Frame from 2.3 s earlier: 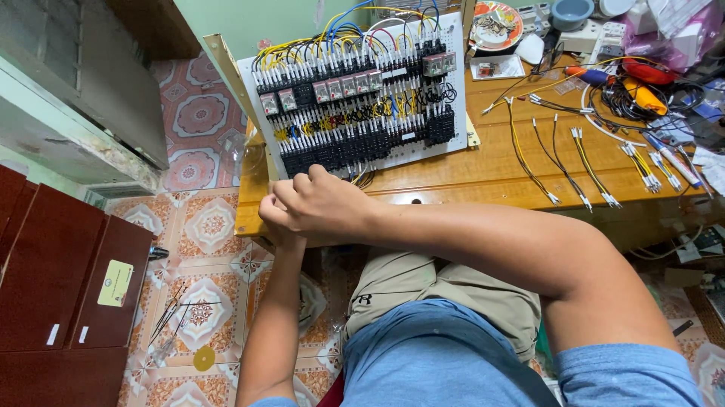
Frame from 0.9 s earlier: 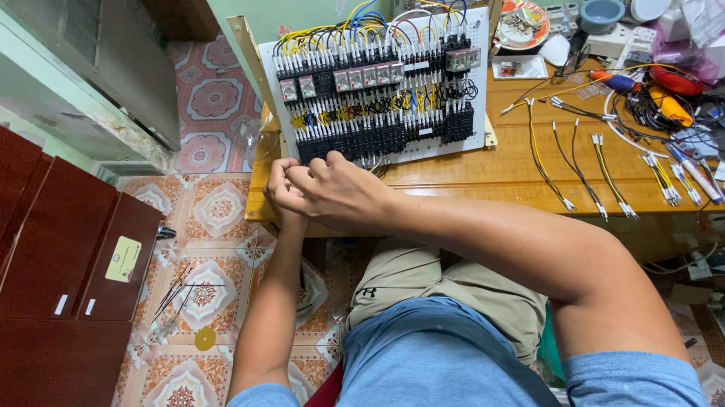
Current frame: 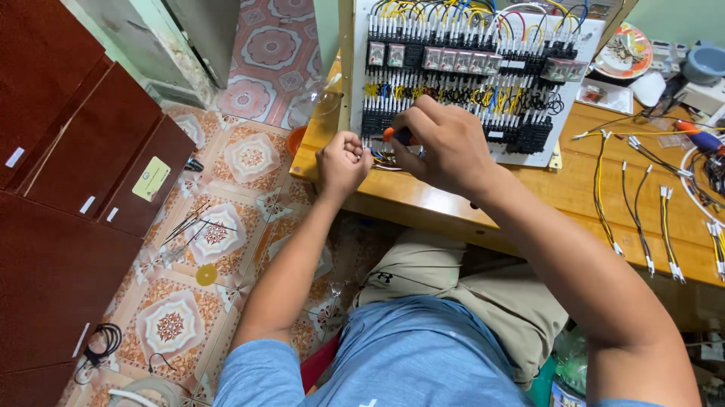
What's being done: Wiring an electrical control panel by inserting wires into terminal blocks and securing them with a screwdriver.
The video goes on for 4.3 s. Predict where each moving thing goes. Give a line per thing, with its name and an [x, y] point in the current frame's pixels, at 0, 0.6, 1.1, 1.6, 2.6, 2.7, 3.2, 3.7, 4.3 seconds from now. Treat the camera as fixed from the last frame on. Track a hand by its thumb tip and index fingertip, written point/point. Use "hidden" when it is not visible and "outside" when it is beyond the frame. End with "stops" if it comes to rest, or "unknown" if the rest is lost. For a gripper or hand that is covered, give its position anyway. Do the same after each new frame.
orange and blue screwdriver: [399, 135] [379, 148] hidden hidden hidden hidden hidden hidden hidden
bundle of yellow, blue and white wires: [383, 162] [405, 162] [424, 162] [418, 160] [423, 160] [424, 159] [424, 160] [424, 160] hidden
left hand: [366, 153]/[359, 147] [367, 154]/[367, 151] [367, 155]/[370, 155] [364, 161]/[366, 161] [355, 160]/[355, 159] [357, 160]/[357, 159] [354, 156]/[355, 156] stops
right hand: [391, 141]/[397, 129] [382, 148]/[394, 146] [368, 174]/[364, 167] [353, 170]/[351, 165] [360, 159]/[347, 151] [363, 159]/[355, 157] [362, 159]/[355, 154] [352, 167]/[359, 158] [360, 161]/[360, 157]

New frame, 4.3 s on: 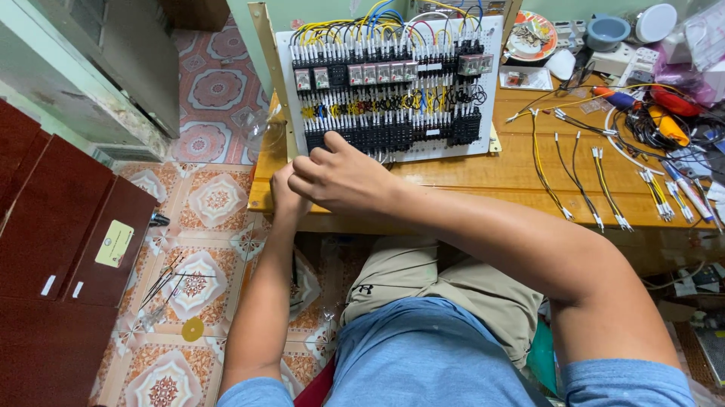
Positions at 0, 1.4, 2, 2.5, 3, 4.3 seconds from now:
left hand: [308, 179]/[308, 179] [311, 180]/[308, 177] [300, 211]/[297, 207] [298, 215]/[295, 212] [300, 214]/[296, 212] [329, 176]/[322, 175]
right hand: [306, 183]/[305, 179] [300, 176]/[293, 171] [285, 185]/[282, 182] [292, 176]/[291, 177] [289, 174]/[283, 172] [300, 175]/[288, 170]

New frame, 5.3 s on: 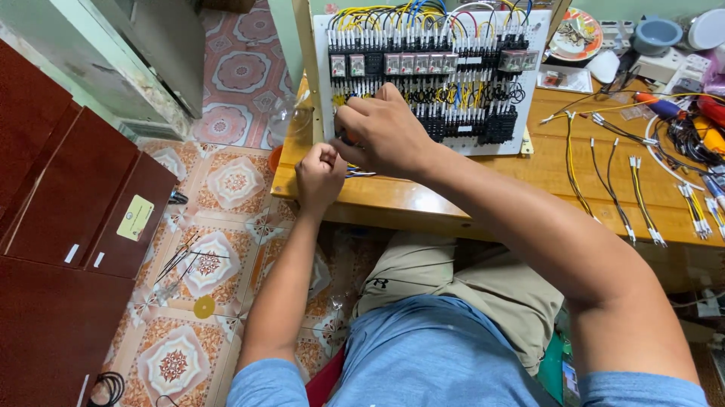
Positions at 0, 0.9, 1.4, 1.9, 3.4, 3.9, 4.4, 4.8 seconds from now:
bundle of yellow, blue and white wires: [358, 171] hidden hidden [405, 164] stops
right hand: [332, 142]/[346, 130] [324, 149]/[343, 144] [326, 150]/[341, 147] [315, 181]/[320, 175] [332, 173]/[321, 166] [330, 173]/[320, 166] [328, 171]/[316, 161] [330, 173]/[315, 162]

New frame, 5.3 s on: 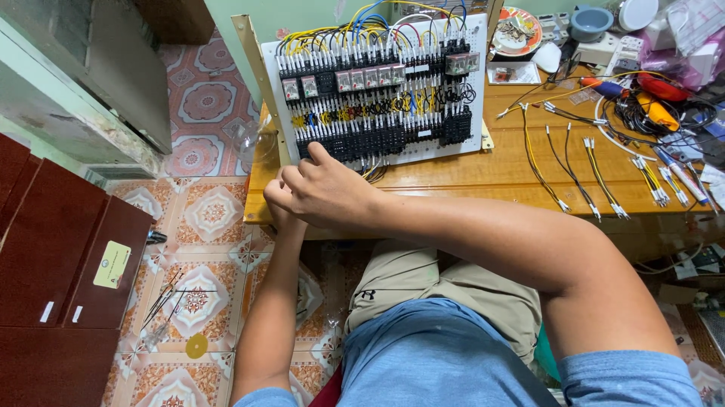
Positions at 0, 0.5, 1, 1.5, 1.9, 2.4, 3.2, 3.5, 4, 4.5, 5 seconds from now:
orange and blue screwdriver: hidden hidden hidden hidden hidden [413, 167] [463, 184] [461, 175] [416, 174] [409, 173] [383, 166]
bundle of yellow, blue and white wires: [372, 173] [372, 173] [372, 173] [371, 174] [374, 173] [345, 181] [372, 180] [379, 180] [386, 180] [387, 178] [324, 187]
left hand: [301, 183]/[300, 179] [301, 182]/[300, 178] [302, 181]/[301, 177] [301, 176]/[300, 172] [299, 176]/[298, 171] [301, 171]/[299, 171] [343, 176]/[341, 178] [351, 171]/[353, 171] [374, 174]/[368, 176] [372, 171]/[366, 180] [369, 174]/[368, 172]
right hand: [293, 190]/[285, 188] [293, 188]/[286, 189] [292, 190]/[289, 190] [291, 195]/[284, 191] [296, 194]/[289, 191] [411, 156]/[415, 155] [466, 160]/[464, 169] [476, 161]/[471, 163] [410, 183]/[420, 168] [402, 180]/[410, 166] [387, 186]/[379, 176]

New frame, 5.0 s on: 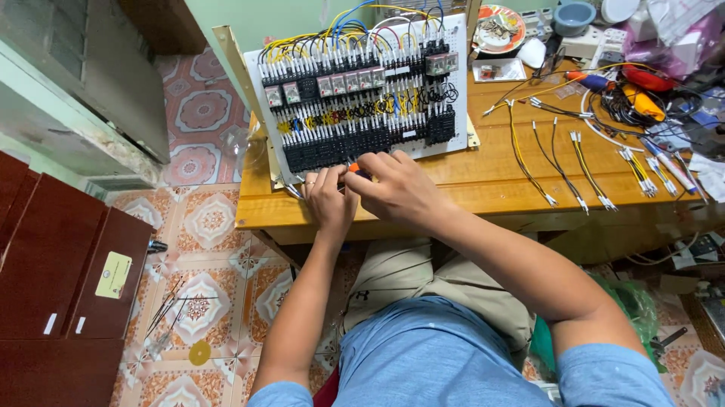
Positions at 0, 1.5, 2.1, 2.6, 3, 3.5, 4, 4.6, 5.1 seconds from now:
orange and blue screwdriver: [355, 167] [347, 166] [350, 163] [351, 164] [347, 167] hidden hidden [371, 179] [473, 221]
bundle of yellow, blue and white wires: [294, 190] [297, 190] [318, 188] stops
left hand: [348, 176]/[346, 174] [352, 182]/[349, 183] [353, 183]/[356, 183] [373, 202]/[369, 215] [366, 196]/[354, 205] [359, 196]/[352, 203] [354, 196]/[352, 204] [362, 198]/[359, 203] [429, 221]/[434, 221]
right hand: [360, 186]/[350, 177] [347, 178]/[344, 168] [357, 176]/[341, 163] [359, 174]/[347, 168] [358, 179]/[341, 165] [357, 179]/[339, 167] [356, 178]/[339, 166] [357, 184]/[361, 170] [436, 231]/[436, 215]

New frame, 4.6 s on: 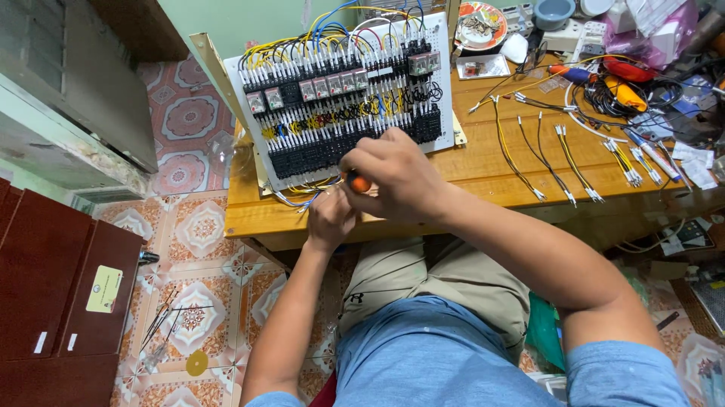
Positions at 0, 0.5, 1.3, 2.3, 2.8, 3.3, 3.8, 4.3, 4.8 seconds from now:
orange and blue screwdriver: [359, 183] [464, 221] [482, 238] [502, 228] [497, 234] [519, 225] [499, 238] [506, 237] [509, 233]
short black wire with white ferrules: hidden [420, 220] [438, 240] [441, 227] [436, 226] [447, 221] [430, 222] stops
left hand: [353, 201]/[350, 206] [420, 222]/[425, 222] [436, 242]/[435, 239] [419, 229]/[426, 231] [404, 223]/[420, 222] [410, 223]/[415, 221] [398, 213]/[404, 212] [398, 215]/[401, 215] [398, 217]/[398, 215]
right hand: [346, 188]/[349, 174] [427, 232]/[426, 216] [445, 240]/[448, 240] [463, 228]/[468, 225] [457, 235]/[465, 232] [476, 224]/[485, 222] [458, 239]/[466, 237] [465, 238]/[473, 236] [469, 233]/[476, 232]

